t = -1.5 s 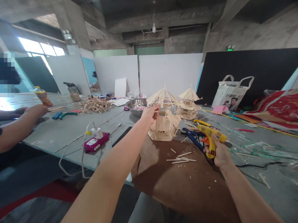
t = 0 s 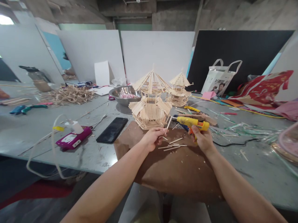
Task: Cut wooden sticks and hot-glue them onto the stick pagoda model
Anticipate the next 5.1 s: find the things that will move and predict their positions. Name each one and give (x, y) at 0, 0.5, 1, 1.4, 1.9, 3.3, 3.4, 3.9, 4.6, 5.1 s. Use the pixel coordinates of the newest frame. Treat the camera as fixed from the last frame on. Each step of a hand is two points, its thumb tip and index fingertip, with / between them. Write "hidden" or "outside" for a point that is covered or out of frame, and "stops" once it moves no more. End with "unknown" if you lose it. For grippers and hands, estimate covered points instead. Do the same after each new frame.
yellow hot glue gun: (194, 124) (192, 124) (190, 126) (189, 128) (189, 129) (201, 123) (202, 123) (201, 123) stops
short wooden stick: (169, 124) (168, 123) (167, 122) (166, 122) (164, 121) (147, 103) (143, 97) (146, 86) stops
left hand: (168, 130)/(167, 132) (167, 130)/(167, 132) (167, 129)/(166, 131) (166, 128)/(166, 130) (165, 128)/(164, 129) (148, 111)/(146, 115) (145, 103)/(143, 106) (146, 92)/(144, 94) (148, 90)/(145, 94) (149, 89)/(146, 93)
right hand: (192, 127)/(190, 131) (191, 127)/(190, 134) (189, 130)/(189, 136) (187, 132)/(188, 136) (186, 134)/(185, 136) (201, 126)/(195, 129) stops

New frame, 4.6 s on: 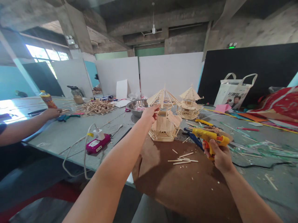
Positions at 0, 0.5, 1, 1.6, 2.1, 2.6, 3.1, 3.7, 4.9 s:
yellow hot glue gun: (211, 137) (210, 137) (210, 137) (210, 137) (211, 137) (212, 136) (216, 133) (213, 133) (213, 134)
left hand: (161, 104)/(158, 107) (162, 104)/(159, 107) (161, 104)/(159, 106) (162, 103)/(159, 106) (161, 103)/(159, 108) (157, 113)/(159, 119) (185, 152)/(185, 152) (183, 152)/(185, 153) (182, 162)/(181, 160)
right hand: (211, 141)/(206, 143) (211, 141)/(205, 143) (211, 141)/(205, 143) (211, 141)/(205, 143) (211, 140)/(206, 142) (213, 139)/(206, 140) (219, 135)/(210, 137) (215, 135)/(209, 137) (215, 136)/(209, 138)

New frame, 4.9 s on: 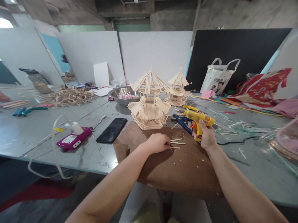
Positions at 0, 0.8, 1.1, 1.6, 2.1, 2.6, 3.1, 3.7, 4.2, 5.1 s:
thin wooden stick: (176, 140) (143, 102) (139, 95) (143, 90) (142, 91) (168, 132) (165, 138) (166, 142) stops
short wooden stick: hidden (164, 148) (164, 148) (164, 148) (164, 148) (164, 148) (164, 148) (162, 133) (140, 95) (145, 92)
left hand: (170, 149)/(169, 147) (145, 110)/(147, 105) (141, 96)/(142, 99) (145, 92)/(144, 96) (143, 93)/(142, 97) (161, 138)/(159, 141) (162, 148)/(160, 148) (156, 139)/(158, 140) (143, 96)/(141, 97) (145, 93)/(143, 94)

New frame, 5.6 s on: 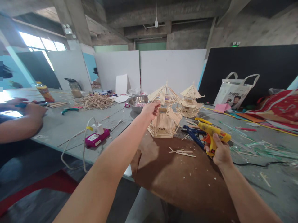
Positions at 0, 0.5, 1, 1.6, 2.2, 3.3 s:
yellow hot glue gun: (214, 133) (213, 131) (223, 131) (225, 130) (221, 131) (213, 133)
short wooden stick: (161, 102) (159, 111) (184, 137) hidden hidden hidden
left hand: (161, 102)/(159, 103) (160, 116)/(159, 117) (181, 145)/(181, 148) (184, 141)/(186, 140) (185, 139)/(188, 138) (177, 137)/(177, 135)
right hand: (215, 134)/(210, 135) (217, 133)/(210, 133) (228, 130)/(220, 132) (229, 129)/(223, 132) (225, 129)/(218, 131) (214, 132)/(208, 133)

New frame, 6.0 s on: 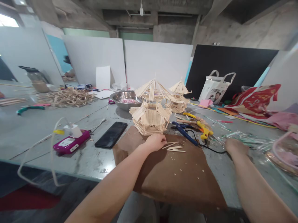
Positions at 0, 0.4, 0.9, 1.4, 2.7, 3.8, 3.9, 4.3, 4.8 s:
thin wooden stick: (166, 143) (166, 136) (166, 126) (166, 126) (149, 98) (150, 94) stops
pale wooden stick piece: hidden hidden (194, 127) (173, 130) hidden hidden hidden hidden hidden
left hand: (166, 142)/(166, 143) (167, 142)/(167, 143) (171, 137)/(172, 137) (172, 136)/(170, 136) (148, 100)/(147, 102) (150, 96)/(148, 99) stops
right hand: (228, 143)/(225, 145) (229, 141)/(224, 142) (194, 127)/(194, 128) (173, 130)/(173, 131) (171, 136)/(171, 138) stops

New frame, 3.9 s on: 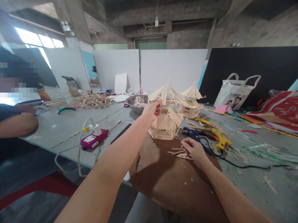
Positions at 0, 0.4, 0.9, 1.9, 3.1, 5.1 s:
blue-handled cutting pliers: (193, 134) (193, 134) (193, 134) (193, 134) (193, 134) (215, 111)
thin wooden stick: (162, 98) (162, 98) (162, 98) (162, 98) (179, 130) (179, 129)
pale wooden stick piece: hidden hidden hidden hidden (182, 130) (182, 137)
left hand: (162, 100)/(160, 103) (162, 100)/(160, 104) (162, 100)/(160, 103) (162, 100)/(160, 103) (177, 134)/(175, 134) (180, 140)/(180, 144)
right hand: (181, 142)/(182, 144) (181, 142)/(182, 144) (181, 142)/(181, 144) (181, 142)/(181, 144) (191, 135)/(187, 137) (212, 128)/(217, 134)

